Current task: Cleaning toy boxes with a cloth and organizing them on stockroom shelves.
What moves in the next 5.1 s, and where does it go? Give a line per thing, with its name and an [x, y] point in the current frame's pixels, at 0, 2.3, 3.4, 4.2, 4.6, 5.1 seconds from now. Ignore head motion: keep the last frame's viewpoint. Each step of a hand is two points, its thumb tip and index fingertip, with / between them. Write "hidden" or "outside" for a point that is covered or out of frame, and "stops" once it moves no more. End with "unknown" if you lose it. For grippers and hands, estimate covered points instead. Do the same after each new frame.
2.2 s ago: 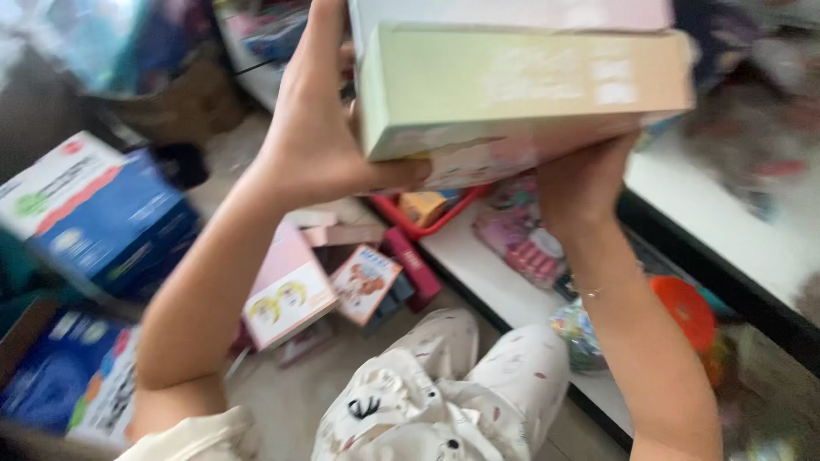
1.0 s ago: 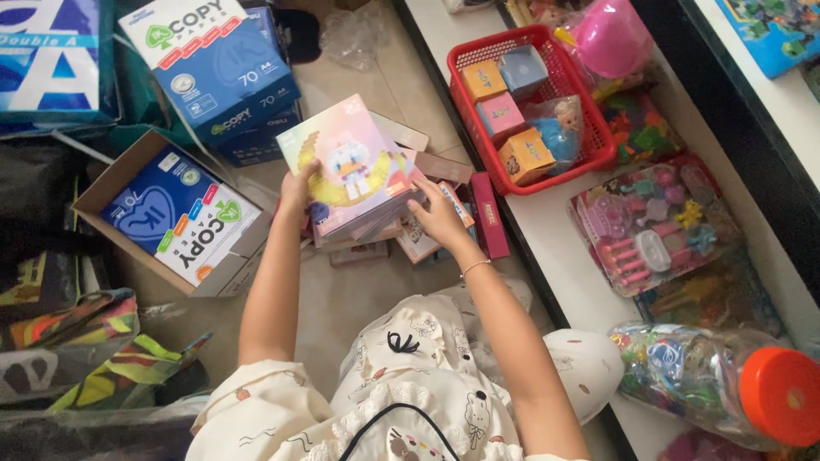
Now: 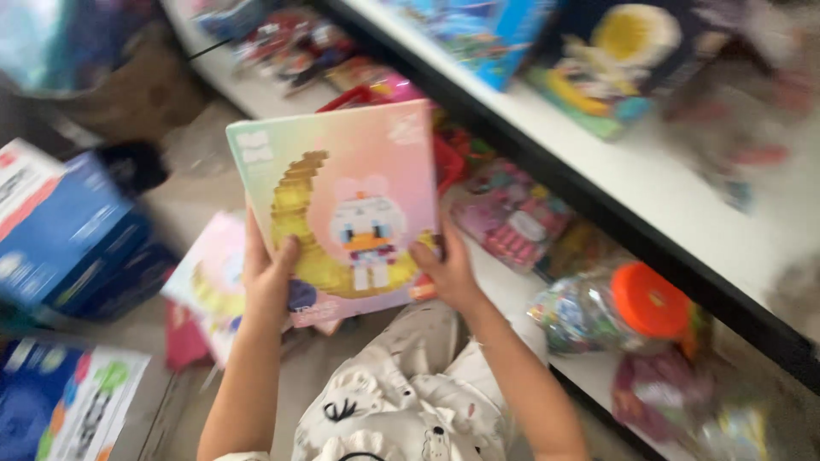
pastel green and pink duck-on-moon toy box: [343, 215] [602, 240] stops
gray-brown cleaning cloth: hidden outside outside outside outside [805, 268]
right hand: [411, 246]/[428, 197] outside outside outside outside [773, 270]/[800, 223]

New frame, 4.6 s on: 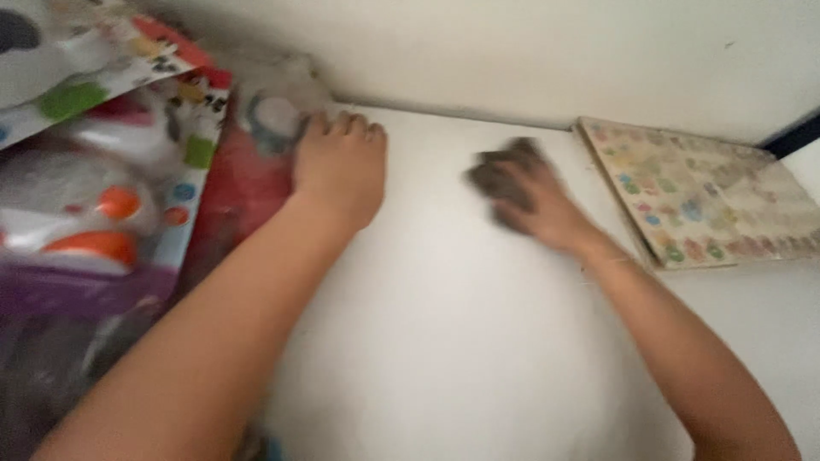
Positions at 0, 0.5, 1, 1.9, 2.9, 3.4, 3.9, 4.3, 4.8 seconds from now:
gray-brown cleaning cloth: [507, 182] [413, 369] [491, 445] [594, 329] outside outside outside hidden hidden
left hand: [368, 162]/[368, 127] [459, 155]/[460, 133] [430, 405]/[433, 344] [422, 383]/[410, 339] outside unknown
right hand: [492, 210]/[497, 164] [389, 389]/[369, 302] outside/[427, 417] [547, 340]/[558, 288] outside outside outside unknown

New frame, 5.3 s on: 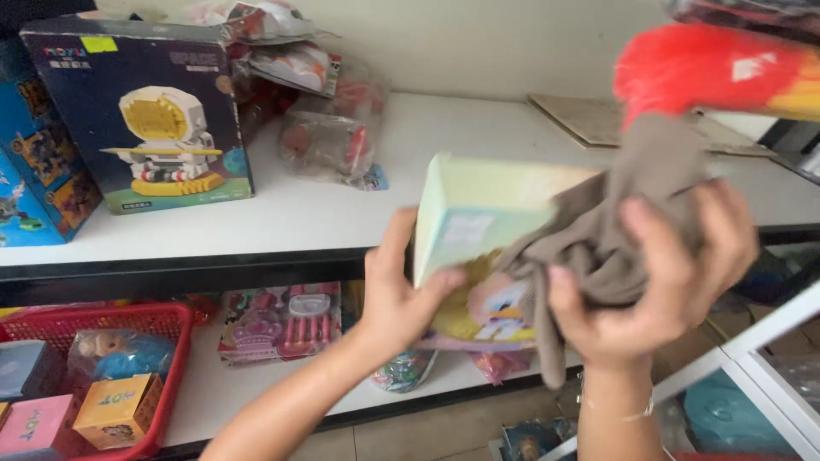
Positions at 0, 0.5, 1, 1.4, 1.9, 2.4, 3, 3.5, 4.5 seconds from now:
pastel green and pink duck-on-moon toy box: [493, 250] [442, 323] [410, 358] [396, 351] [407, 354] [402, 352] [418, 364] [403, 361] [419, 382]
gray-brown cleaning cloth: [609, 230] [500, 329] [465, 351] [445, 346] [468, 340] [465, 333] [471, 378] [462, 370] [510, 376]
left hand: [469, 274]/[434, 213] [438, 350]/[414, 310] [405, 381]/[385, 344] [392, 373]/[374, 340] [395, 377]/[375, 344] [383, 373]/[364, 342] [416, 379]/[384, 328] [403, 384]/[381, 342] [429, 379]/[415, 290]
right hand: [553, 260]/[637, 207] [493, 319]/[507, 293] [451, 344]/[452, 326] [437, 336]/[433, 317] [456, 328]/[451, 316] [462, 325]/[456, 316] [448, 381]/[450, 337] [432, 387]/[432, 338] [478, 402]/[488, 347]

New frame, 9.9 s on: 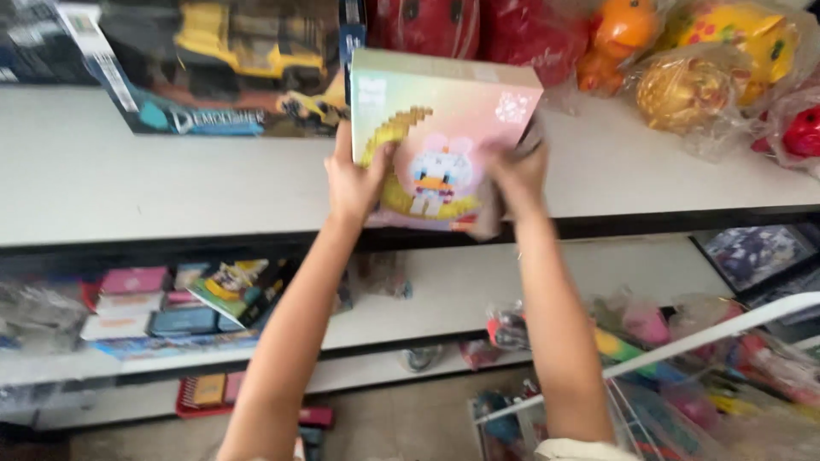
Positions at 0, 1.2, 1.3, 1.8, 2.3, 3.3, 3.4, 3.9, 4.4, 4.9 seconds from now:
pastel green and pink duck-on-moon toy box: [438, 147] [441, 151] [438, 167] [449, 160] [467, 159] [405, 160] [387, 155] [381, 152] [400, 303] [413, 316]
gray-brown cleaning cloth: [502, 186] [477, 153] [523, 127] [489, 214] [506, 210] [447, 230] [433, 230] [445, 242] [490, 326] [473, 344]
left hand: [387, 150]/[370, 133] [384, 136]/[360, 88] [386, 140]/[361, 88] [392, 140]/[370, 92] [429, 165]/[394, 119] [425, 263]/[384, 168] [418, 254]/[362, 163] [415, 253]/[360, 176] [339, 346]/[332, 281] [387, 341]/[378, 308]
right hand: [477, 158]/[495, 129] [435, 173]/[438, 141] [488, 131]/[493, 113] [473, 184]/[500, 161] [454, 201]/[492, 168] [443, 156]/[407, 129] [406, 157]/[383, 134] [425, 203]/[437, 139] [462, 339]/[466, 278] [445, 319]/[459, 290]

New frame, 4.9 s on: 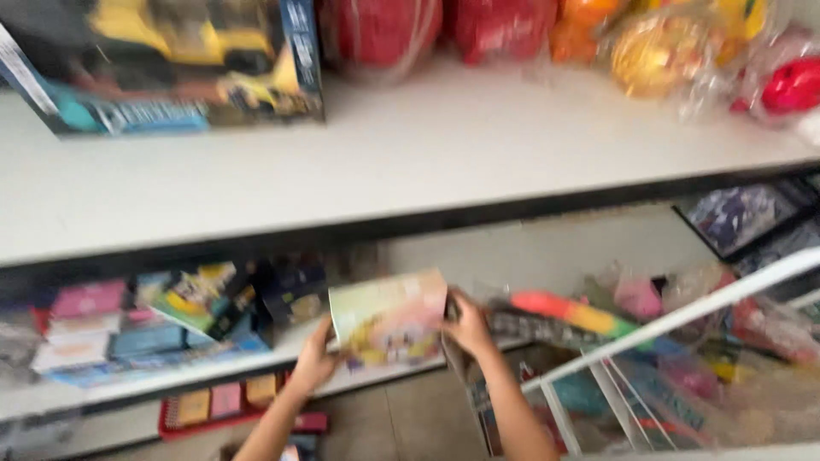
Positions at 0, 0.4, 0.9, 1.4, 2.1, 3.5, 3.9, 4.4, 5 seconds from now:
pastel green and pink duck-on-moon toy box: [389, 320] [436, 295] [438, 282] [433, 264] [452, 225] [472, 197] [473, 197] [466, 196] [466, 196]
gray-brown cleaning cloth: [459, 346] [467, 302] [470, 280] [475, 281] [470, 266] [502, 230] [510, 227] [505, 229] [463, 239]
left hand: [360, 351]/[348, 314] [403, 286]/[396, 256] [420, 254]/[413, 230] [435, 235]/[427, 213] [449, 209]/[444, 190] [455, 231]/[450, 215] [453, 233]/[448, 217] [451, 228]/[450, 211] [459, 219]/[455, 194]
right hand: [426, 320]/[440, 287] [458, 269]/[472, 252] [470, 247]/[483, 234] [477, 252]/[488, 240] [463, 238]/[479, 219] [482, 221]/[480, 206] [492, 229]/[490, 208] [484, 219]/[482, 206] [458, 224]/[459, 210]

